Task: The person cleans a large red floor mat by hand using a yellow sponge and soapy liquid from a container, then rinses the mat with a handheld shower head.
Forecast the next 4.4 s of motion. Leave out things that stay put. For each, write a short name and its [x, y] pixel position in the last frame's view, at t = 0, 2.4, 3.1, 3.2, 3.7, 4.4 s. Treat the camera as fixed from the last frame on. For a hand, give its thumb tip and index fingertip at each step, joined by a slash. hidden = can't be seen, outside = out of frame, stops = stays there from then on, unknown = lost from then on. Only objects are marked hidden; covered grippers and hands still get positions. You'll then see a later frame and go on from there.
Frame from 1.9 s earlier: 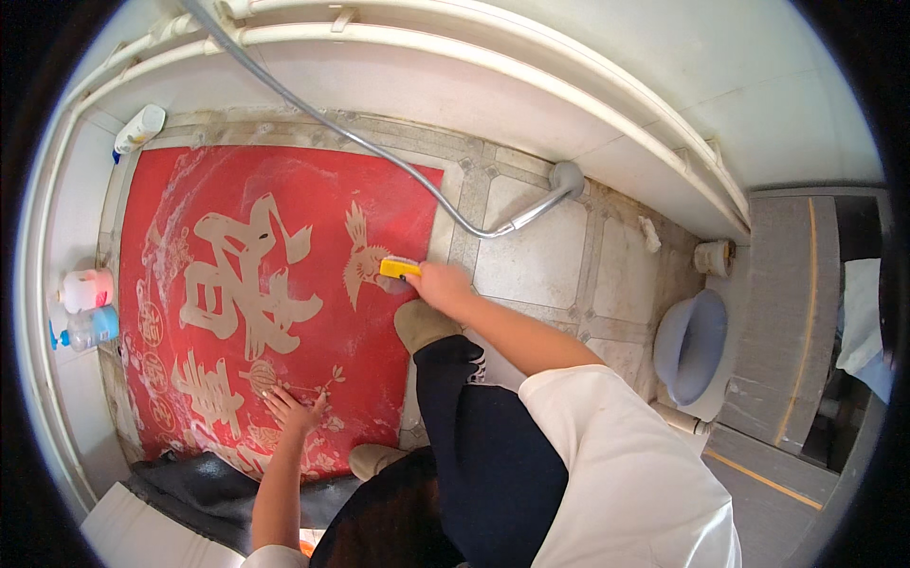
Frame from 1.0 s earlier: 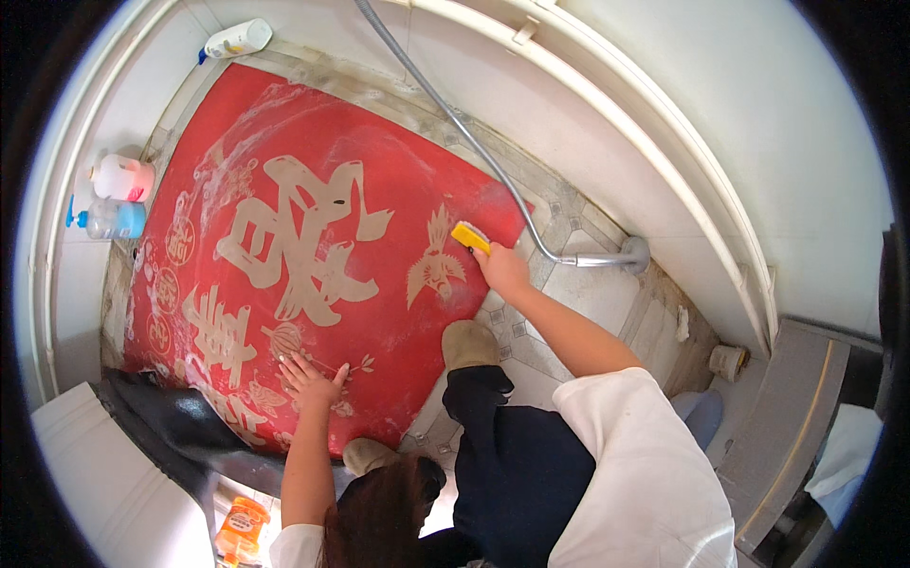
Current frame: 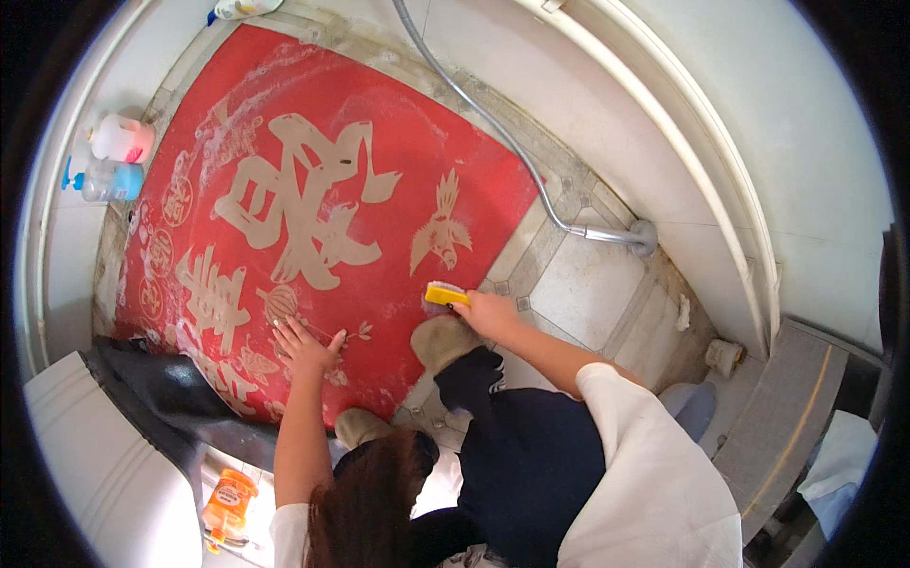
yellow scrub brush: [448, 295] [394, 148] [421, 119] [522, 161] [379, 93] [466, 251]
right hand: [459, 303]/[476, 299] [402, 157]/[421, 169] [430, 129]/[446, 143] [513, 172]/[523, 187] [385, 103]/[403, 116] [478, 184]/[487, 174]

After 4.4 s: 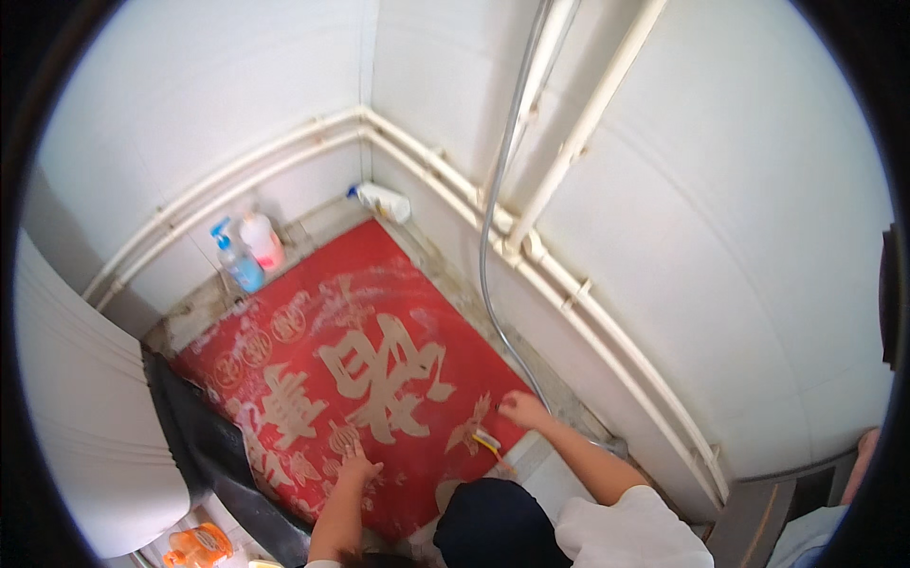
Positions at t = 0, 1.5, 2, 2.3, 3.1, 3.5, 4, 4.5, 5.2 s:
chrome handheld shower head: [613, 446] [613, 446] [599, 447] [506, 416] [398, 519] [387, 517] [373, 516] [371, 523] [354, 534]
left hand: [383, 467]/[351, 440] [342, 481]/[332, 460] [334, 553]/[325, 528] [402, 480]/[399, 446] [389, 508]/[390, 502] [375, 510]/[373, 503] [354, 504]/[352, 499] [352, 505]/[355, 497] [361, 544]/[347, 526]
right hand: [500, 408]/[506, 402] [614, 377]/[604, 391] [590, 437]/[583, 442] [511, 441]/[518, 437] [416, 522]/[409, 509] [406, 524]/[407, 508] [391, 524]/[391, 507] [392, 529]/[390, 512] [377, 539]/[368, 524]

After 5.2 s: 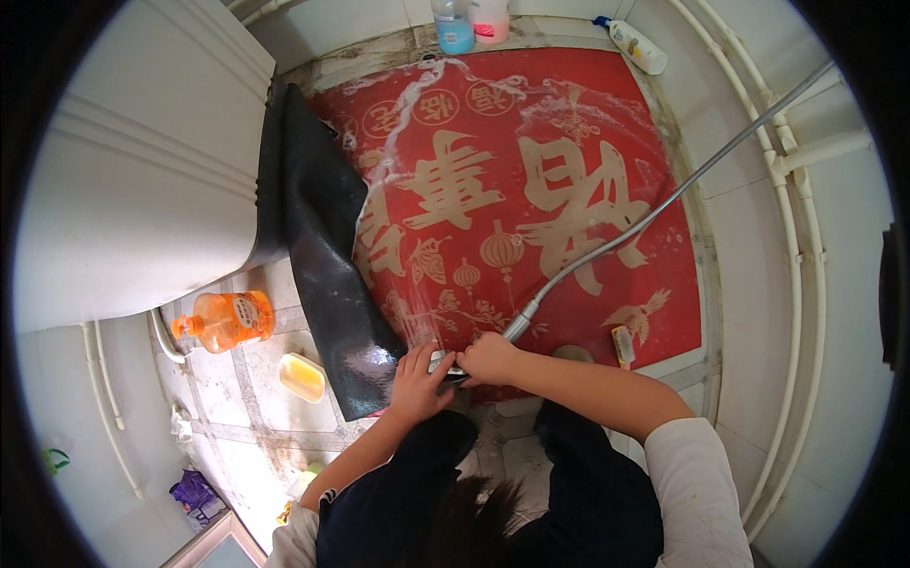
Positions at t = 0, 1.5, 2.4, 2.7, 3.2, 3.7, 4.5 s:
chrome handheld shower head: [449, 368] [441, 310] [518, 367] [515, 372] [518, 375] stops
left hand: [451, 386]/[453, 355] [443, 329]/[449, 293] [508, 375]/[531, 355] [505, 378]/[527, 364] [506, 379]/[527, 367] [508, 378]/[527, 366] [518, 370]/[526, 351]
right hand: [470, 386]/[470, 364] [459, 330]/[462, 304] [526, 390]/[540, 372] [525, 394]/[535, 374] [507, 302]/[504, 305] [492, 301]/[486, 297] [538, 376]/[540, 355]

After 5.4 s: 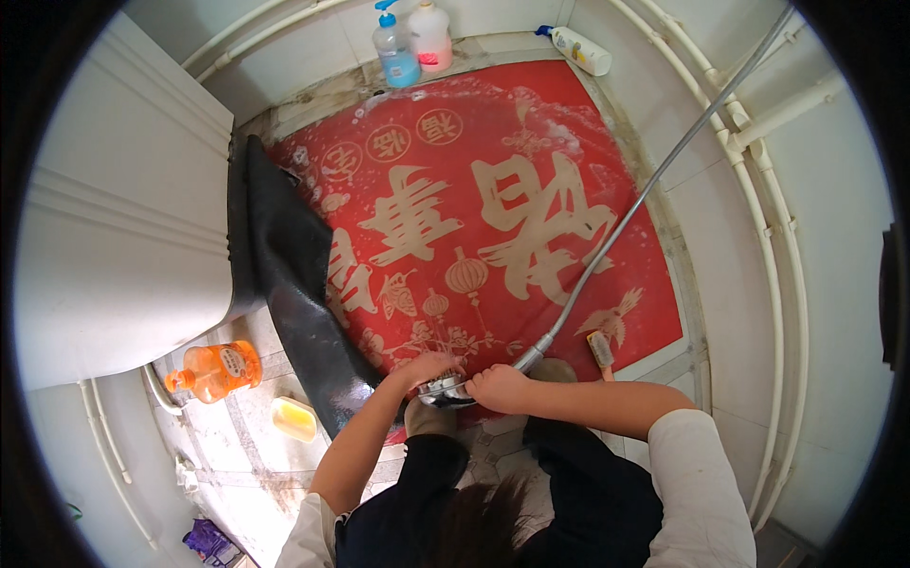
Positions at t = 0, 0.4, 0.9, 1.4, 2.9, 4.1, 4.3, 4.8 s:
chrome handheld shower head: [448, 390] [437, 392] [444, 389] [608, 348] [616, 293] [563, 267] [555, 265] [563, 249]
left hand: [461, 365]/[461, 376] [455, 358]/[463, 369] [445, 352]/[454, 364] [450, 370]/[441, 332] unknown
right hand: [480, 396]/[481, 390] [469, 393]/[470, 388] [476, 392]/[478, 387] [609, 375]/[632, 369] [616, 320]/[639, 318] [567, 295]/[592, 290] [560, 294]/[584, 285] [566, 278]/[591, 271]

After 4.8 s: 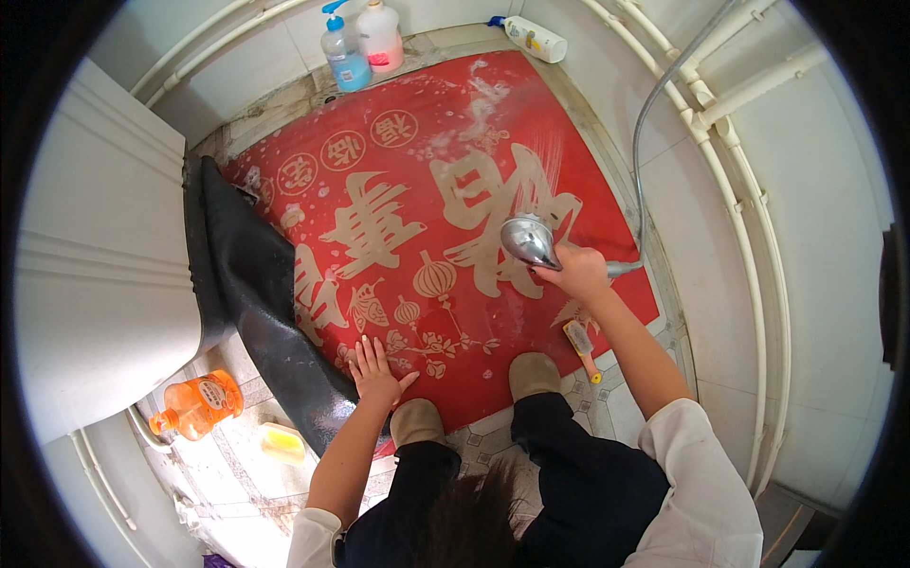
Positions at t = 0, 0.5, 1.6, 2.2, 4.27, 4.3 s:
chrome handheld shower head: [530, 241] [512, 239] [444, 294] [412, 318] [422, 411] [419, 414]
large red floor mat: [429, 234] [429, 234] [429, 234] [429, 234] [404, 255] [404, 257]
right hand: [536, 271]/[561, 261] [522, 268]/[549, 258] [466, 320]/[486, 297] [437, 342]/[452, 313] [454, 416]/[452, 393] [451, 419]/[448, 397]

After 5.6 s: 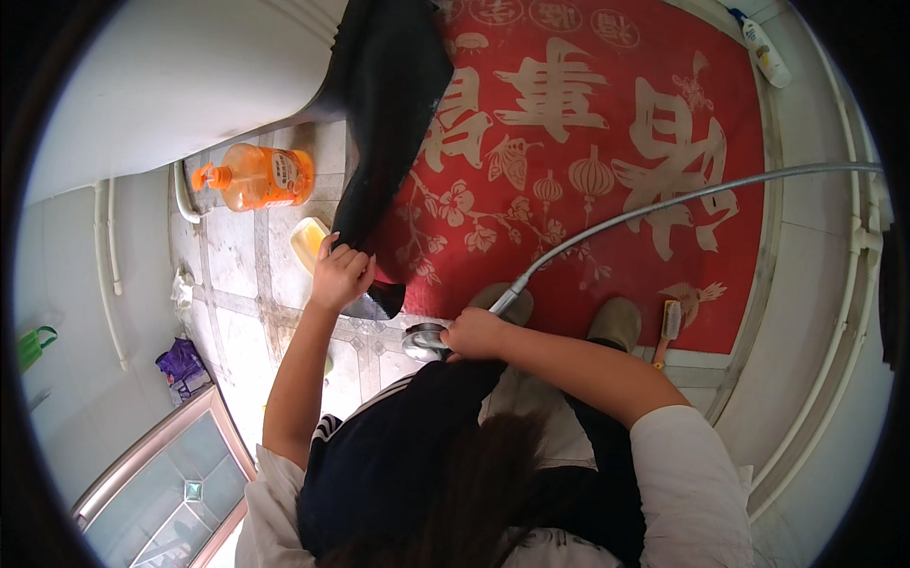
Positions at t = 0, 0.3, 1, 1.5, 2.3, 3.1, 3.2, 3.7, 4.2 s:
chrome handheld shower head: [428, 341] [421, 337] [435, 257] [443, 215] [426, 313] [418, 331] [418, 333] [429, 264] [446, 210]
large red floor mat: [580, 145] [594, 137] [599, 131] [595, 124] [594, 135] [596, 135] [594, 135] [596, 133] hidden
right hand: [454, 362]/[459, 342] [446, 357]/[452, 337] [456, 285]/[468, 262] [466, 248]/[479, 223] [452, 332]/[458, 312] [445, 335]/[447, 330] [445, 335]/[447, 330] [453, 293]/[464, 272] [465, 244]/[481, 223]

